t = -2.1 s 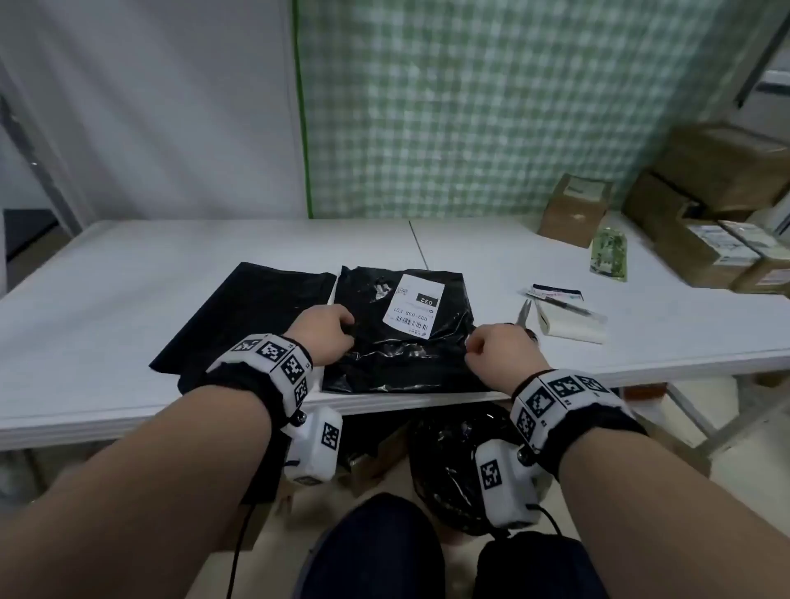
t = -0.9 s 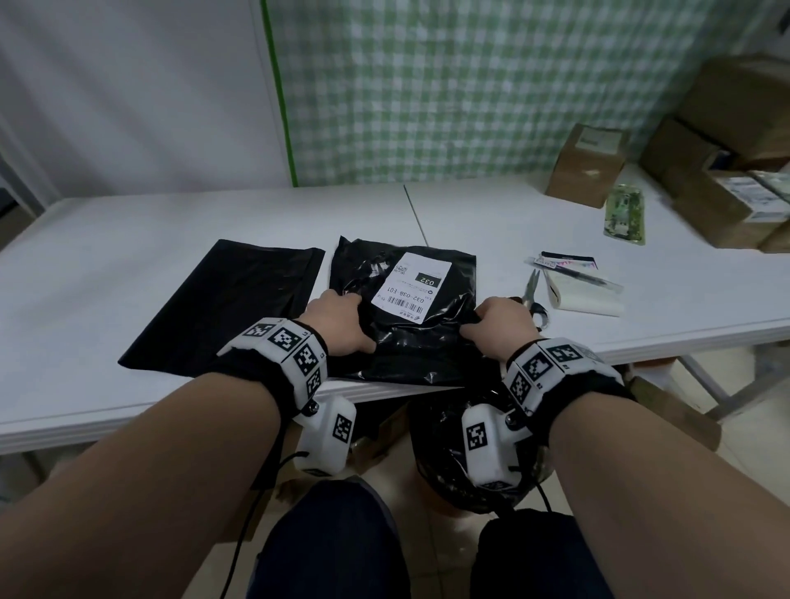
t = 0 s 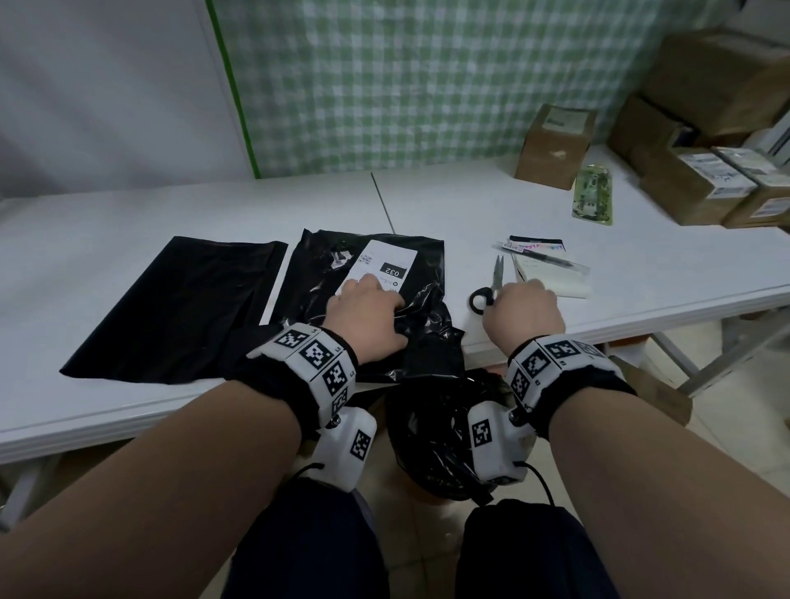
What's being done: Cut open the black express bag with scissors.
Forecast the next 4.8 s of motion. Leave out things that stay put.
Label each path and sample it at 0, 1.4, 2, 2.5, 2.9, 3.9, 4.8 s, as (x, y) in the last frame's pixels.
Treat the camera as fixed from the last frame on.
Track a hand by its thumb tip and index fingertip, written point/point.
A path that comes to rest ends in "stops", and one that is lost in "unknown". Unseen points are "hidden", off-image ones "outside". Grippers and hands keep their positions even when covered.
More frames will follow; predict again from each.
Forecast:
black express bag: (364, 303) (389, 229) (309, 212) (396, 269) (374, 285) (350, 293) (345, 306)
black-handled scissors: (494, 288) hidden hidden hidden (500, 279) (476, 315) (473, 394)
white shipping label: (380, 270) (366, 223) (369, 239) (370, 248) (372, 254) (353, 268) (353, 268)
left hand: (408, 337)/(403, 301) (319, 115)/(337, 126) (230, 65)/(251, 67) (388, 212)/(387, 199) (431, 295)/(417, 243) (430, 355)/(418, 330) (415, 337)/(421, 334)
right hand: (498, 304)/(500, 310) (409, 101)/(419, 102) (355, 143)/(362, 141) (443, 268)/(455, 287) (493, 296)/(496, 309) (455, 331)/(485, 331) (450, 367)/(455, 401)

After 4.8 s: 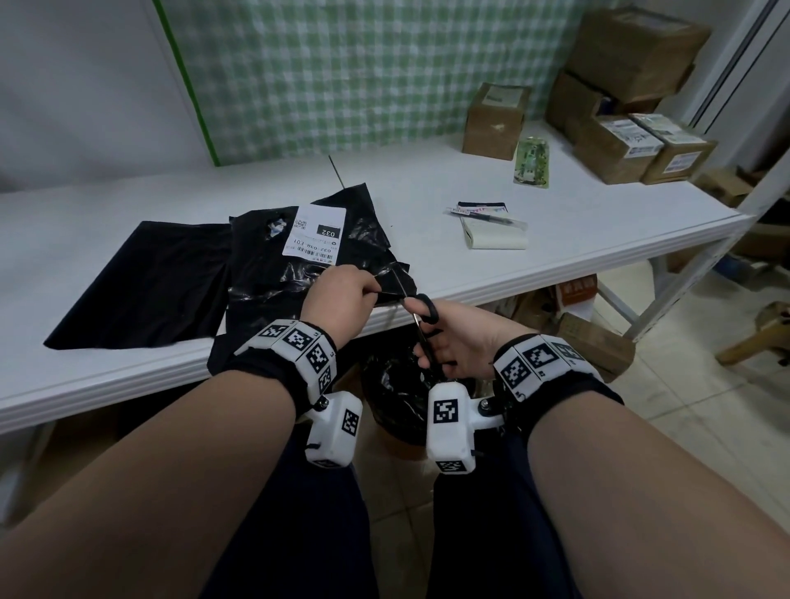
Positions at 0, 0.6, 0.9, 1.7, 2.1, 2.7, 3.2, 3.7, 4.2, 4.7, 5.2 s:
black express bag: (309, 266) (310, 267) (307, 266) (308, 266) (305, 267) (304, 265) (304, 260) (305, 253) stops
black-handled scissors: (417, 314) (414, 312) (410, 316) (403, 320) (399, 316) (390, 306) (395, 293) (384, 281) (381, 283) (378, 279) (379, 271)
left hand: (374, 288)/(380, 286) (375, 287)/(382, 286) (384, 305)/(383, 293) (375, 300)/(383, 299) (373, 300)/(381, 300) (371, 300)/(378, 299) (375, 297)/(366, 260) (356, 277)/(376, 267) (356, 273)/(370, 268) (355, 273)/(365, 267) (352, 266)/(360, 263)
right hand: (403, 304)/(411, 336) (403, 297)/(414, 329) (398, 300)/(411, 327) (387, 307)/(395, 331) (379, 300)/(392, 320) (372, 288)/(377, 311) (383, 284)/(393, 303) (375, 267)/(385, 301) (367, 266)/(372, 291) (364, 257)/(372, 289) (369, 257)/(382, 285)

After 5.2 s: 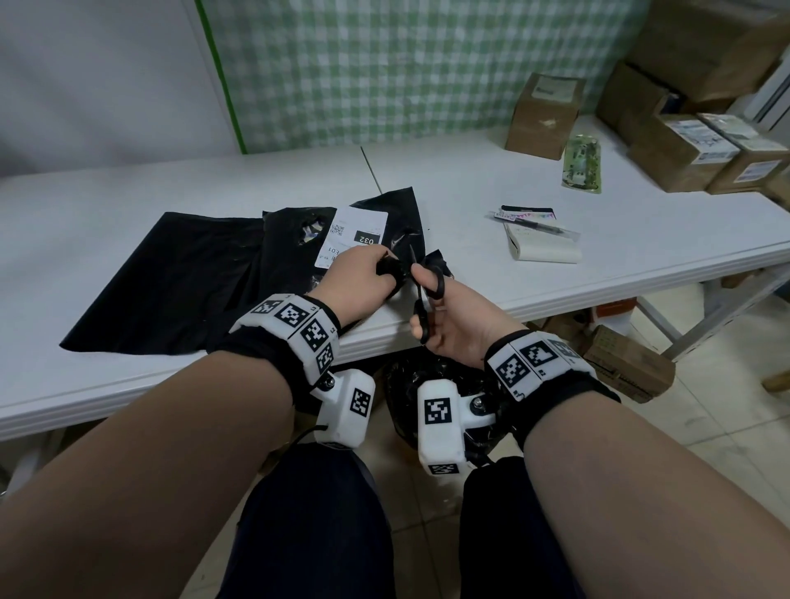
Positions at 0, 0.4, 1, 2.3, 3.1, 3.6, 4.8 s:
black express bag: (339, 256) (338, 254) (338, 253) (350, 259) (359, 258) stops
black-handled scissors: (421, 285) (421, 288) (415, 283) (422, 289) (432, 286) (428, 280) (438, 261)
white shipping label: (353, 236) (352, 237) (353, 235) (367, 250) (374, 245) (383, 246) (385, 241)
left hand: (389, 277)/(397, 273) (398, 276)/(400, 268) (390, 271)/(401, 266) (395, 303)/(404, 294) (385, 279)/(397, 287) (393, 272)/(401, 284) (392, 274)/(394, 274)
right hand: (410, 269)/(422, 301) (408, 270)/(414, 298) (399, 265)/(406, 289) (406, 264)/(407, 293) (429, 262)/(427, 297) (416, 257)/(410, 282) (429, 233)/(422, 267)

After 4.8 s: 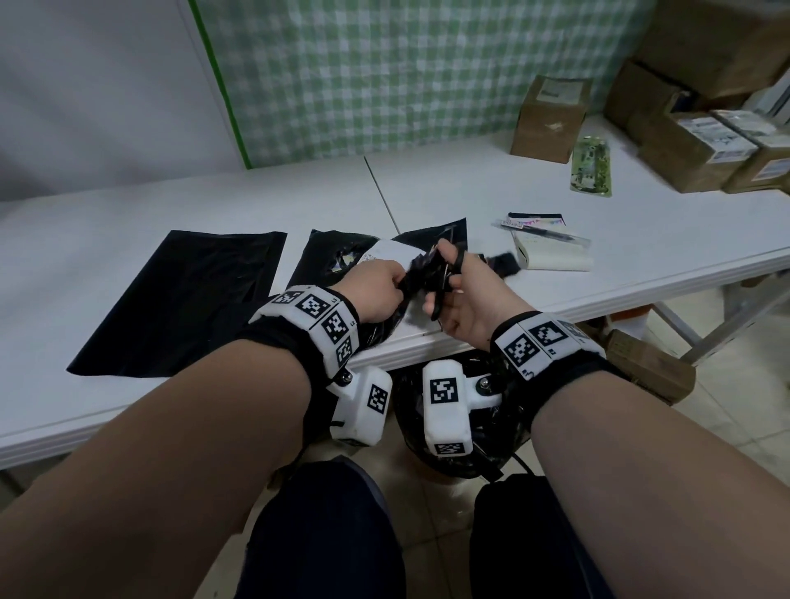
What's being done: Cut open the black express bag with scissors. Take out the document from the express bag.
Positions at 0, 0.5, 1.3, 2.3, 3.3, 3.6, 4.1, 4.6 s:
black express bag: (368, 269) (358, 257) (353, 241) (353, 290) (313, 297) (311, 291) (285, 289) (277, 284)
black-handled scissors: (443, 275) (496, 253) (464, 234) (468, 242) stops
white shipping label: (389, 256) (357, 241) (360, 238) (360, 256) (323, 244) (314, 241) (318, 238) (286, 246)
left hand: (397, 288)/(399, 288) (375, 267)/(372, 276) (395, 283)/(387, 290) (367, 284)/(363, 289) (292, 282)/(280, 254) (312, 300)/(280, 247) (298, 303)/(288, 242) (294, 307)/(290, 241)
right hand: (434, 247)/(427, 281) (478, 231)/(488, 261) (469, 234)/(483, 242) (382, 290)/(384, 306) (351, 339)/(362, 313) (346, 310)/(357, 298) (320, 286)/(330, 288) (324, 263)/(326, 268)

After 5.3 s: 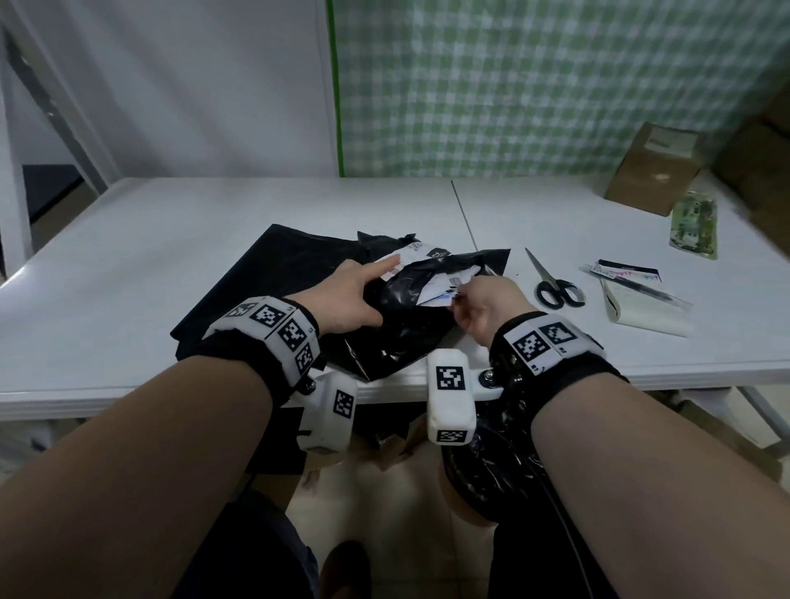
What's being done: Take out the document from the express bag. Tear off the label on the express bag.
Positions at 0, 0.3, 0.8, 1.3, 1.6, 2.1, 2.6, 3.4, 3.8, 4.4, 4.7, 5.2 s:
black express bag: (401, 306) (408, 312) (386, 301) (387, 293) (402, 284) (402, 284) (402, 284) (402, 284) (402, 284) (402, 284) (396, 275) (415, 297)
bundle of printed documents: (442, 289) (446, 306) (448, 273) (475, 236) (479, 212) (463, 246) (474, 280) (503, 205) (524, 203) (512, 208) (520, 212) (520, 212)
white shipping label: (410, 257) (422, 267) (380, 250) (366, 241) (372, 240) (382, 238) (382, 238) (382, 238) (382, 238) (382, 238) (382, 240) (413, 255)
left hand: (379, 319)/(397, 258) (382, 325)/(409, 270) (375, 314)/(366, 254) (384, 286)/(353, 251) (417, 165)/(443, 212) (461, 285)/(468, 248) (467, 322)/(476, 281) (501, 199)/(502, 208) (484, 183)/(481, 186) (454, 163)/(463, 160) (379, 218)/(383, 215) (387, 281)/(392, 249)
right hand: (461, 290)/(457, 289) (443, 285)/(429, 291) (487, 263)/(491, 258) (532, 230)/(552, 237) (540, 220)/(541, 215) (492, 289)/(495, 256) (465, 321)/(458, 267) (514, 226)/(510, 211) (522, 211)/(522, 211) (523, 203)/(532, 206) (439, 214)/(447, 236) (431, 271)/(417, 258)

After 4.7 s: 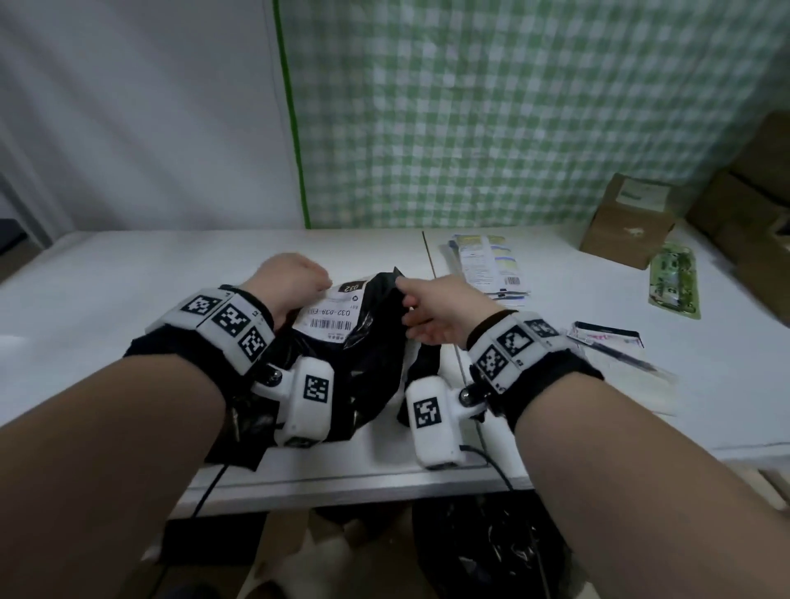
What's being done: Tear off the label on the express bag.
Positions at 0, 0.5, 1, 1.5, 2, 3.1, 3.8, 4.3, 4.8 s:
black express bag: (346, 352) (366, 379) (375, 403) (367, 391) (366, 380) (374, 402) (371, 409) (380, 392) (439, 357)
white shipping label: (332, 311) (366, 329) (376, 350) (389, 323) (415, 314) (427, 327) (412, 357) (420, 365) (423, 349)
left hand: (329, 286)/(332, 284) (335, 360)/(342, 321) (329, 379)/(340, 345) (342, 351)/(342, 320) (369, 361)/(365, 331) (364, 365)/(367, 362) (348, 358)/(366, 368) (341, 345)/(352, 342) (379, 333)/(383, 356)
right hand: (394, 283)/(403, 306) (382, 351)/(370, 333) (383, 398)/(381, 359) (380, 351)/(374, 350) (374, 353)/(370, 361) (402, 358)/(397, 366) (396, 359)/(403, 370) (406, 352)/(412, 377) (403, 346)/(400, 359)

